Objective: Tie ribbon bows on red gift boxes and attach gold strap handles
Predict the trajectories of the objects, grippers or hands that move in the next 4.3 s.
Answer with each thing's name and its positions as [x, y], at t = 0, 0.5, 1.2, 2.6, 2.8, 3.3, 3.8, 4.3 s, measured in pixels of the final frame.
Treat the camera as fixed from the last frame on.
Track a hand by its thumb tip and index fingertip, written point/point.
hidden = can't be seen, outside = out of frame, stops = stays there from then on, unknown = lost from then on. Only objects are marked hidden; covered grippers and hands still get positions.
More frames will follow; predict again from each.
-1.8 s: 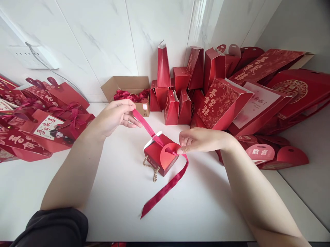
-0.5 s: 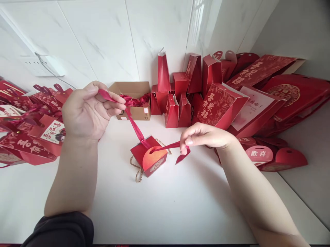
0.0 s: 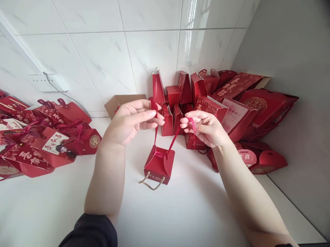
red satin ribbon: [169, 146] [179, 153] [171, 137] [173, 139] stops
left hand: [157, 111]/[158, 110] [177, 114]/[178, 121] [186, 123]/[183, 111] [186, 124]/[175, 125] [188, 128]/[176, 125] [190, 129]/[178, 125] stops
right hand: [191, 124]/[187, 116] [185, 134]/[184, 149] [189, 118]/[184, 121] [191, 116]/[189, 133] [186, 120]/[188, 133] [185, 122]/[185, 130] [188, 118]/[187, 126] [186, 119]/[188, 126]

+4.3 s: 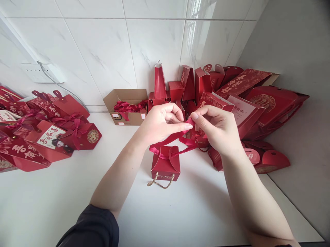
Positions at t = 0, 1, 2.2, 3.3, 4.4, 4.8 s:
small red gift box with gold handles: [166, 163] [166, 163] [166, 163] [174, 162] stops
red satin ribbon: [176, 137] [176, 137] [184, 131] [194, 125] stops
left hand: [194, 126]/[182, 122] [195, 125]/[186, 120] [198, 115]/[198, 121] [183, 165]/[180, 152] [175, 164]/[180, 155] [176, 157]/[180, 150]
right hand: [192, 114]/[193, 122] [191, 117]/[192, 122] [181, 128]/[191, 140] [196, 114]/[188, 120] [196, 120]/[188, 132] [199, 115]/[188, 124]

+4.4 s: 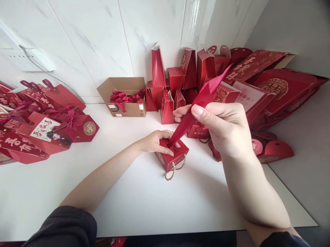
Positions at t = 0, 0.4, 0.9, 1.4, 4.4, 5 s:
small red gift box with gold handles: [171, 154] [171, 154] [173, 156] [173, 159] [168, 167] [166, 164]
red satin ribbon: [192, 115] [193, 115] [194, 116] [192, 117] [177, 163] [169, 158]
left hand: [173, 156]/[178, 146] [174, 149]/[178, 142] [178, 151]/[179, 143] [179, 156]/[180, 149] [167, 167]/[170, 163] [165, 161]/[178, 154]
right hand: [196, 107]/[186, 121] [199, 101]/[186, 112] [199, 101]/[186, 111] [195, 104]/[185, 116] [189, 144]/[181, 146] [173, 156]/[167, 156]

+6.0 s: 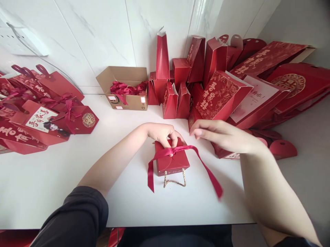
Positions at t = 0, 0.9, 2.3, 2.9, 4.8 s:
small red gift box with gold handles: [171, 158] [173, 159] [182, 154] [185, 155] [186, 157]
red satin ribbon: [178, 150] [167, 153] [192, 138] [194, 137] [168, 147]
left hand: [171, 156]/[172, 153] [170, 153]/[182, 150] [186, 149]/[187, 139] [188, 148]/[187, 144] [188, 146]/[190, 148]
right hand: [196, 135]/[195, 140] [178, 155]/[174, 148] [184, 124]/[182, 137] [187, 120]/[187, 133] [197, 152]/[179, 133]

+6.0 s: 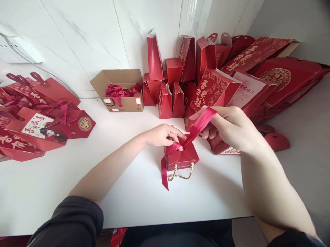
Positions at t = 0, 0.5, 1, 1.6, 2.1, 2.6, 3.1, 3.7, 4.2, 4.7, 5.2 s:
red satin ribbon: [187, 141] [173, 150] [163, 157] [183, 130] [206, 115] [213, 113] [148, 175] [166, 161] [167, 159] [170, 158] [183, 144]
right hand: [202, 114]/[197, 125] [179, 154]/[157, 143] [180, 141]/[173, 141] [189, 119]/[186, 129] [212, 102]/[204, 119] [228, 93]/[220, 113] [206, 139]/[186, 130] [182, 145]/[179, 145] [186, 147]/[181, 144] [186, 156]/[185, 156] [206, 136]/[207, 136]

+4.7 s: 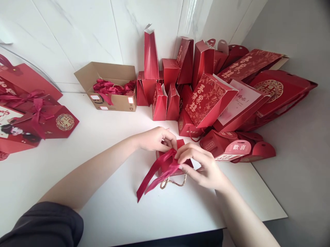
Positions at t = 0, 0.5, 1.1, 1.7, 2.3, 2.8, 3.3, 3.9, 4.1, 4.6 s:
red satin ribbon: [163, 167] [177, 151] [168, 163] [182, 152] [181, 165] [183, 149] [185, 153] [185, 149] [182, 144] [170, 142]
left hand: [173, 153]/[175, 154] [173, 152]/[174, 154] [171, 149]/[173, 152] [174, 154]/[175, 153] [174, 153]/[176, 153] [177, 156]/[176, 155] [177, 155]/[178, 154] [178, 156]/[176, 155] [178, 156]/[178, 155] [177, 161]/[179, 154]
right hand: [180, 165]/[180, 166] [203, 145]/[203, 144] [180, 158]/[169, 152] [200, 139]/[198, 143] [220, 154]/[201, 162] [188, 139]/[182, 128] [182, 156]/[188, 161] [196, 153]/[196, 168] [187, 140]/[186, 154] [164, 130]/[168, 142]

